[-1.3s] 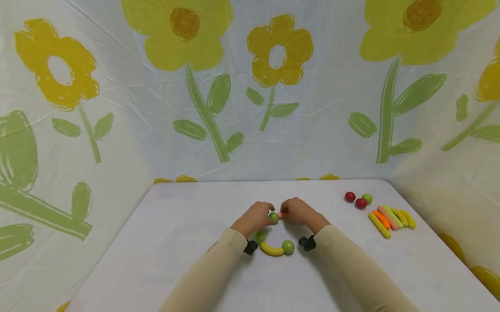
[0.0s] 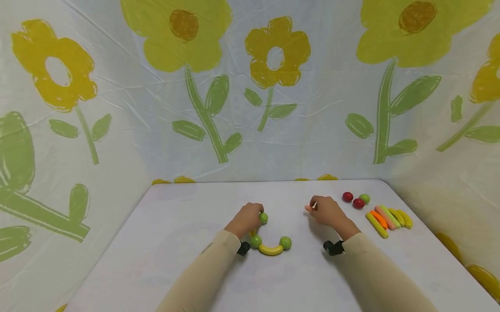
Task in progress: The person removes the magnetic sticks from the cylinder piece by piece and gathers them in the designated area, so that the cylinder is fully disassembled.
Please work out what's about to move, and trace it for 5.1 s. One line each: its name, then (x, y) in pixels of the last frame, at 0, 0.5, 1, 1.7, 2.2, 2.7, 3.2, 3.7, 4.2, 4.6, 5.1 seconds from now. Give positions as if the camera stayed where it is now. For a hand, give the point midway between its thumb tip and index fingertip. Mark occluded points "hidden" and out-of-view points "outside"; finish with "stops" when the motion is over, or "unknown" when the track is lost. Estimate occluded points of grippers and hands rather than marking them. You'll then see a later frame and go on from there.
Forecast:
pink curved magnetic stick: (310, 209) (351, 217) (365, 223) (367, 220) (374, 226) stops
green magnetic ball: (263, 218) (261, 218) (261, 219) (261, 219) (266, 222) (270, 225) (273, 224) (274, 225) (276, 224) (293, 213) (332, 203)
yellow curved magnetic stick: (253, 232) (252, 233) (252, 233) (252, 233) (253, 233) (257, 233) (262, 228) (263, 226) (263, 225) (264, 226) (267, 227)
yellow curved magnetic stick: (270, 250) (271, 251) (271, 251) (271, 251) (269, 253) (267, 256) (266, 256) (264, 255) (259, 251) stops
green magnetic ball: (285, 243) (285, 242) (285, 242) (285, 242) (284, 245) (283, 250) (284, 251) (280, 252) (273, 250) stops
left hand: (262, 219) (261, 220) (261, 219) (261, 220) (266, 223) (268, 225) (260, 232) (257, 237) (256, 233) (257, 230) (261, 229)
right hand: (310, 211) (352, 219) (368, 226) (372, 222) (318, 218) (276, 224) (272, 225) (273, 227) (275, 226) (294, 214) (333, 205)

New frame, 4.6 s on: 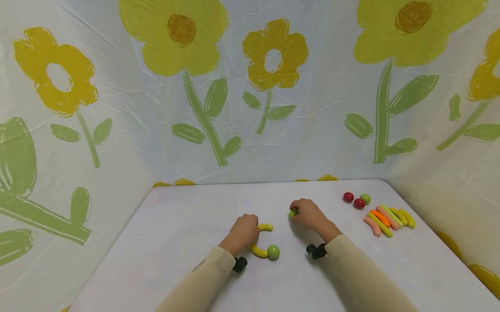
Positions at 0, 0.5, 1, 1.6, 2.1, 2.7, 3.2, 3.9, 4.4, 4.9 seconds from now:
green magnetic ball: (292, 214) (331, 204) (344, 203) stops
yellow curved magnetic stick: (264, 227) (267, 228) (267, 228) (268, 228) (275, 232) (271, 231) (277, 234) (281, 235) (307, 227) (350, 227)
green magnetic ball: (273, 252) (273, 255) (272, 254) (273, 255) (273, 260) (271, 260) (258, 256) (257, 254) stops
left hand: (257, 231) (261, 230) (261, 231) (262, 231) (269, 234) (267, 232) (262, 232) (266, 229) stops
right hand: (294, 215) (333, 205) (346, 203) (338, 200) (282, 228) (274, 234) (275, 236) (280, 232) (307, 224) (352, 227)

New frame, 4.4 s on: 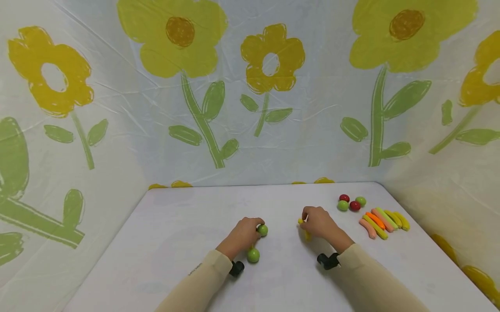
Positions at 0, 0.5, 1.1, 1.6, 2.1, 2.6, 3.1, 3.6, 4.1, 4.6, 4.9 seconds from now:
yellow curved magnetic stick: (304, 229) (346, 228) (361, 230) (364, 231) stops
green magnetic ball: (263, 230) (263, 230) (263, 230) (265, 231) (269, 233) (269, 234) (271, 235) (272, 236) (300, 208) (324, 198) (329, 198)
yellow curved magnetic stick: (252, 246) (252, 245) (252, 245) (254, 245) (255, 244) (257, 245) (260, 234) stops
left hand: (263, 231) (263, 231) (263, 231) (264, 232) (266, 236) (267, 235) (256, 243) stops
right hand: (304, 226) (348, 229) (362, 228) (333, 228) (279, 230) (269, 234) (271, 236) (271, 238) (301, 210) (326, 198) (332, 197)

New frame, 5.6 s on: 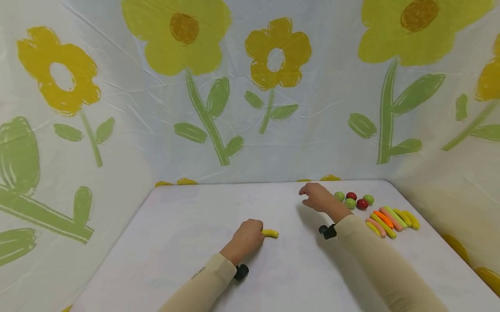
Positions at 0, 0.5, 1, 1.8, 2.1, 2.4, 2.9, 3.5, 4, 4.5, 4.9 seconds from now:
yellow curved magnetic stick: (269, 232) (266, 232) (263, 232) (300, 220) (338, 223) (352, 229) (363, 234) (366, 236) (368, 237) (368, 237) hidden
green magnetic ball: hidden hidden (256, 232) (260, 232) (260, 234) (261, 234) (260, 234) (260, 232) (273, 231) (291, 219) (325, 202)
left hand: (262, 238) (263, 237) (260, 236) (263, 235) (263, 236) (265, 237) (264, 237) (265, 236) (278, 232) (274, 229) (269, 230)
right hand: (303, 200) (270, 235) (270, 237) (304, 224) (341, 226) (357, 233) (366, 231) (340, 233) (276, 235) (291, 223) (326, 205)

